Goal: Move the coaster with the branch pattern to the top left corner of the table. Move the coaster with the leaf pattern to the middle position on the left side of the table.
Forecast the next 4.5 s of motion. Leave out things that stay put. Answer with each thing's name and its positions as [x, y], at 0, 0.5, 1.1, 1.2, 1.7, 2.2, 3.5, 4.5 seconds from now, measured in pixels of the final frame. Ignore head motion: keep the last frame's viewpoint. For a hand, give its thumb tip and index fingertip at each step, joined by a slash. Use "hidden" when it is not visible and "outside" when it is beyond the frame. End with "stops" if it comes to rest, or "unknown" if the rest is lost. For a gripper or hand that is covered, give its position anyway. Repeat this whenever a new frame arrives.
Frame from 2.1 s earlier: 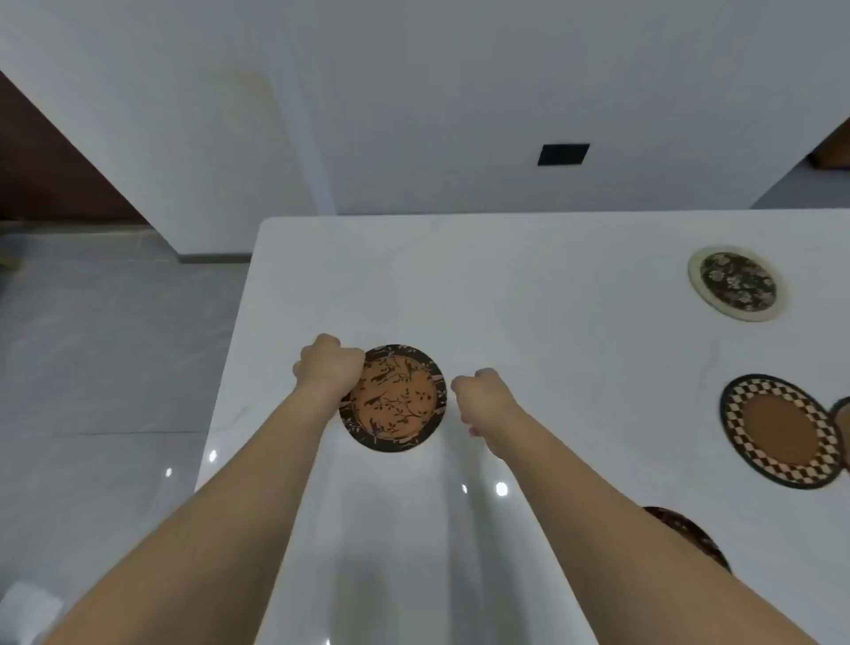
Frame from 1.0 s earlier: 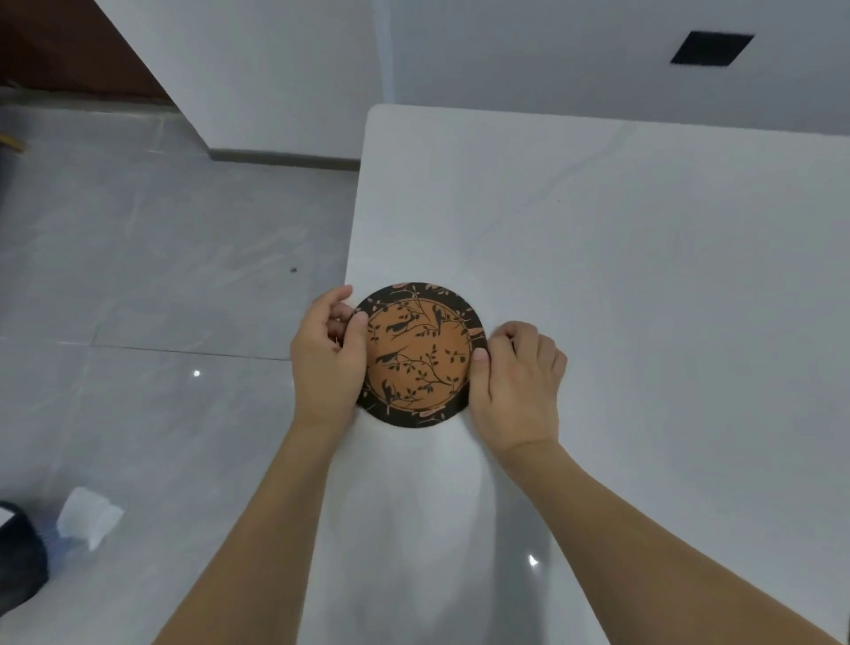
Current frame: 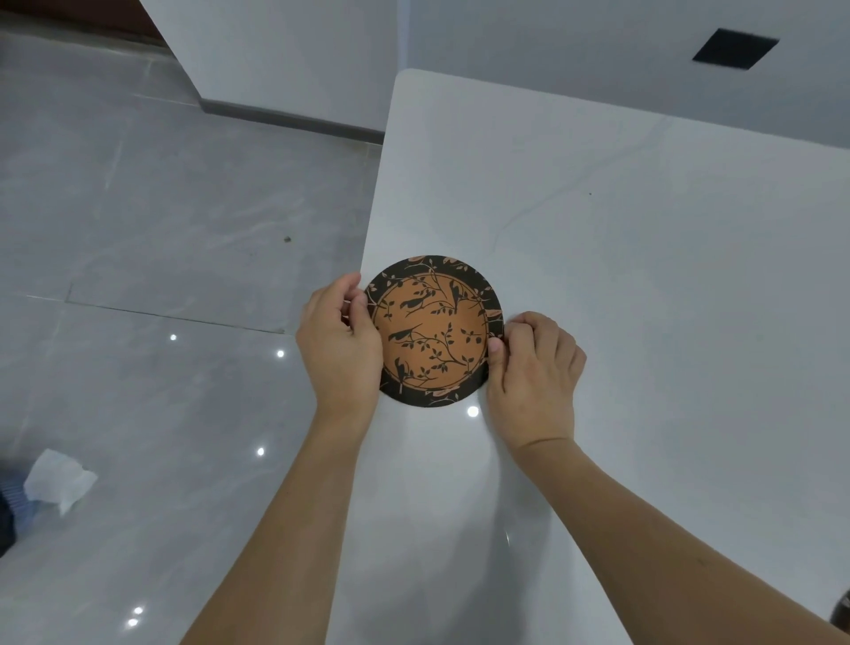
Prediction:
orange coaster with branch pattern and black rim: [430, 330] [428, 328] [428, 324] [426, 323] [418, 312] stops
left hand: [356, 294]/[359, 273] [354, 291]/[359, 272] [357, 291]/[371, 276] [356, 292]/[371, 276] [502, 315]/[494, 286] outside/[834, 438] outside outside
right hand: [505, 338]/[508, 342] [495, 333]/[508, 291] [492, 333]/[508, 287] [491, 332]/[509, 288] [650, 387]/[680, 324] outside outside outside/[759, 635]

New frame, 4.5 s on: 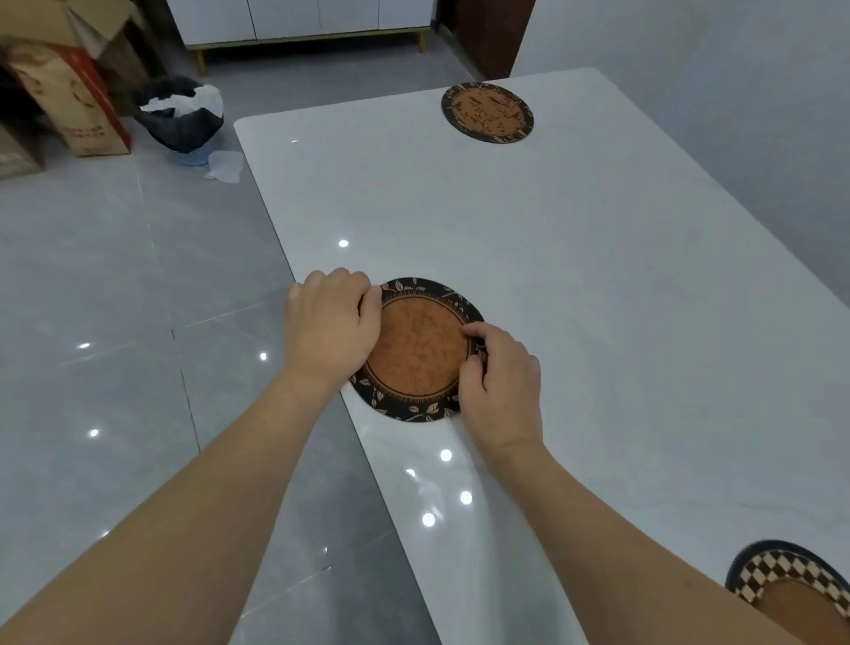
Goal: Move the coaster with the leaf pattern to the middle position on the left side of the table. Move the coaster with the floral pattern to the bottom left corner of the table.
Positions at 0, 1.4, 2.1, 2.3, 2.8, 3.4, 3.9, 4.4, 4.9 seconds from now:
brown coaster with black leaf-pattern rim: [416, 348] [402, 348] [402, 348] [403, 348] [400, 338] stops
left hand: [370, 282]/[359, 311] [359, 285]/[347, 292] [364, 287]/[365, 274] [365, 288]/[366, 270] [553, 365]/[551, 316] outside outside outside outside
right hand: [479, 357]/[462, 325] [470, 350]/[470, 324] [471, 351]/[470, 323] [469, 349]/[470, 325] [673, 501]/[707, 453] outside outside outside outside

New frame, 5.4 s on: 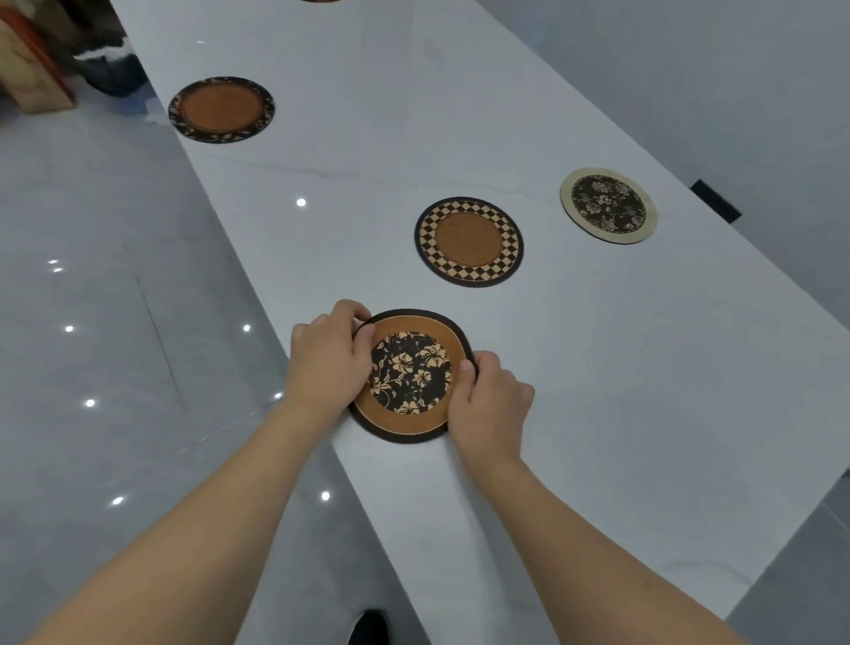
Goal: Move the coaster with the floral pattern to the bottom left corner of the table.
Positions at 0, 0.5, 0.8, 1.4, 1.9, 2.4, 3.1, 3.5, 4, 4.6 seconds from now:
brown coaster with black floral center: [410, 375] [390, 382] [383, 384] [383, 383] [382, 383] [382, 382] [403, 368] stops
left hand: [367, 322]/[368, 317] [348, 340]/[351, 329] [335, 339]/[344, 329] [337, 336]/[343, 327] [337, 339]/[343, 327] [335, 340]/[344, 328] [522, 313]/[504, 283] outside unknown
right hand: [469, 359]/[464, 365] [452, 370]/[450, 385] [447, 374]/[452, 384] [446, 375]/[454, 383] [446, 375]/[457, 385] [446, 376]/[459, 384] [679, 423]/[691, 380] unknown

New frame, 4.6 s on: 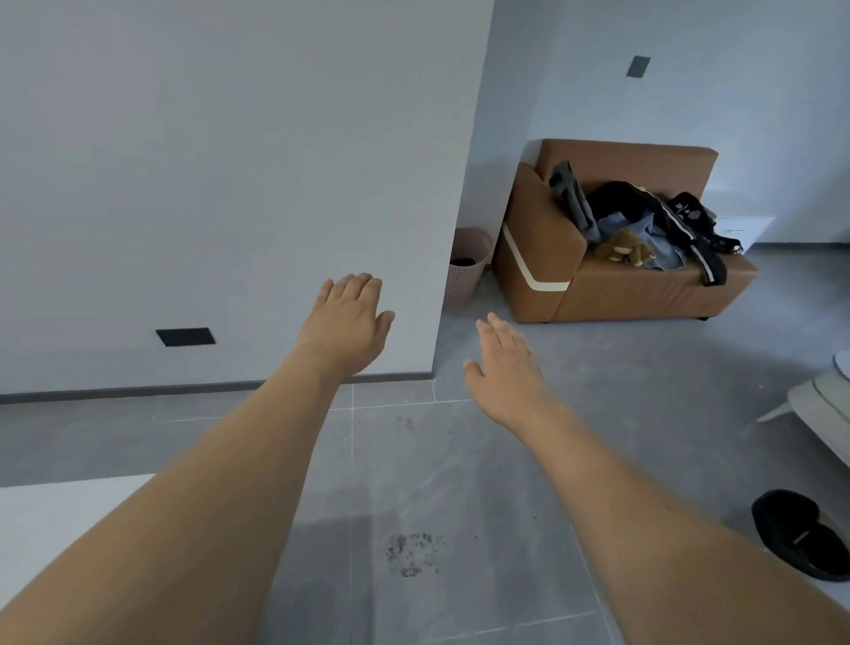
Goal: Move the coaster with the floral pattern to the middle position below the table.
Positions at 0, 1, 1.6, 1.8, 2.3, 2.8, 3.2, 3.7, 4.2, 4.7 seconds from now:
left hand: [386, 310]/[375, 280] [310, 226]/[297, 218] [181, 280]/[159, 286] [131, 325]/[107, 335] [38, 440]/[17, 469] outside outside outside outside outside/[7, 564]
right hand: [471, 356]/[483, 315] [373, 241]/[372, 226] [243, 260]/[228, 253] [187, 289]/[167, 284] [71, 384]/[36, 397] outside outside outside outside outside

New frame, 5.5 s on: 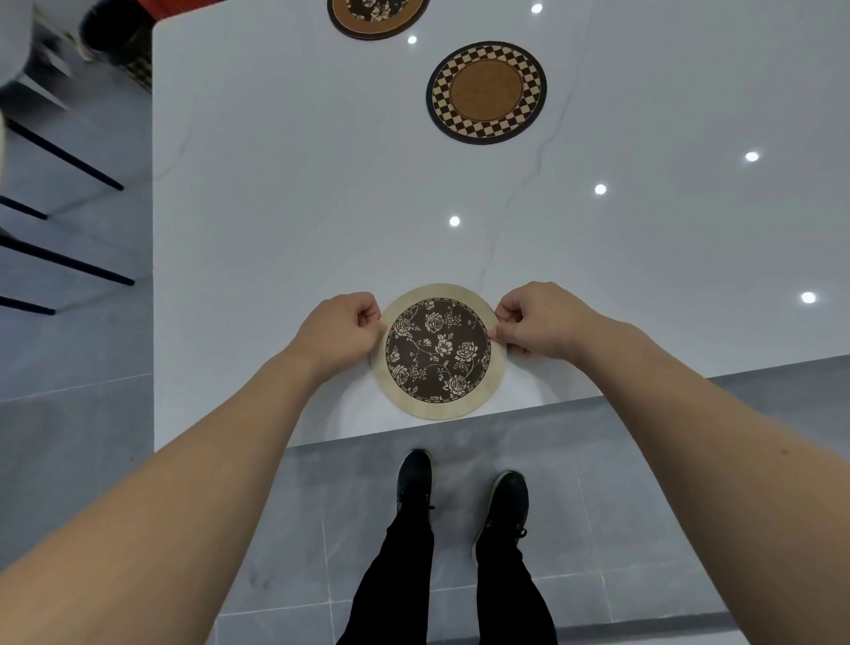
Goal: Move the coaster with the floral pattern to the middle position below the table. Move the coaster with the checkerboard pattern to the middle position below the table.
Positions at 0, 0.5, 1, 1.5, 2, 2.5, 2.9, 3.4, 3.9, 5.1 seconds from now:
dark floral coaster with cream rim: [438, 351] [438, 351] [438, 352] [437, 352] [378, 364] stops
brown coaster with checkerboard border: [486, 92] [486, 92] [486, 92] [486, 92] [486, 92] [486, 92] [491, 91] [529, 95] [740, 111] outside
left hand: [378, 322]/[373, 330] [377, 324]/[372, 330] [376, 324]/[372, 332] [380, 323]/[376, 312] [414, 152]/[391, 108] [437, 84]/[404, 96] [445, 113]/[435, 90] [477, 83]/[472, 75] [685, 104]/[668, 96] [832, 247]/[822, 258]
right hand: [493, 330]/[510, 332] [491, 330]/[509, 331] [491, 331]/[511, 332] [488, 322]/[501, 319] [532, 153]/[547, 83] [541, 80]/[557, 47] [535, 87]/[530, 52] [573, 51]/[561, 29] [805, 60]/[781, 41] outside

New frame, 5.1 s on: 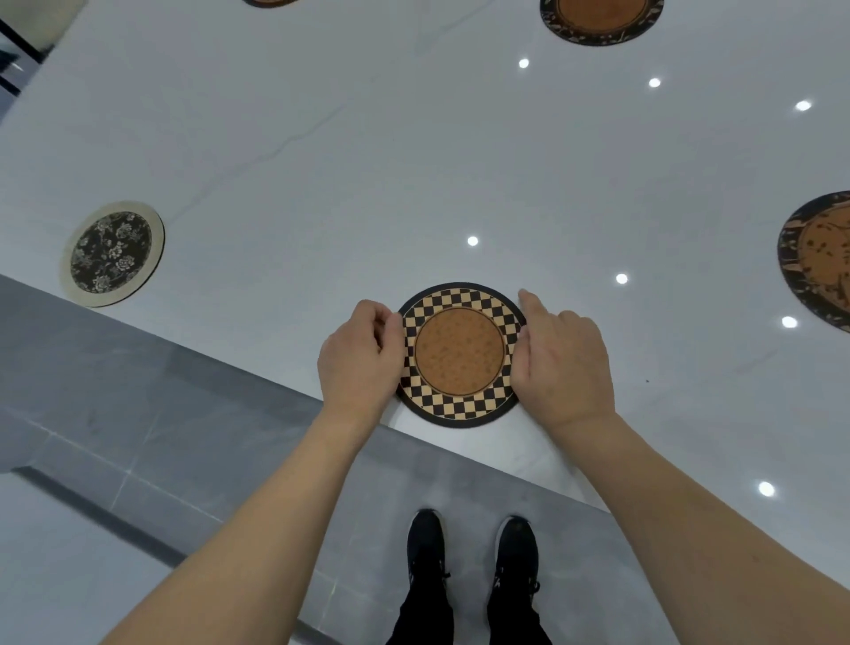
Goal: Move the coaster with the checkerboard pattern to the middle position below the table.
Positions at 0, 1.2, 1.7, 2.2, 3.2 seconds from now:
brown coaster with checkerboard border: [460, 354] [469, 374] stops
left hand: [390, 315]/[391, 324] [409, 313]/[396, 336] stops
right hand: [533, 339]/[530, 299] [524, 329]/[518, 319] [526, 331]/[521, 320] stops

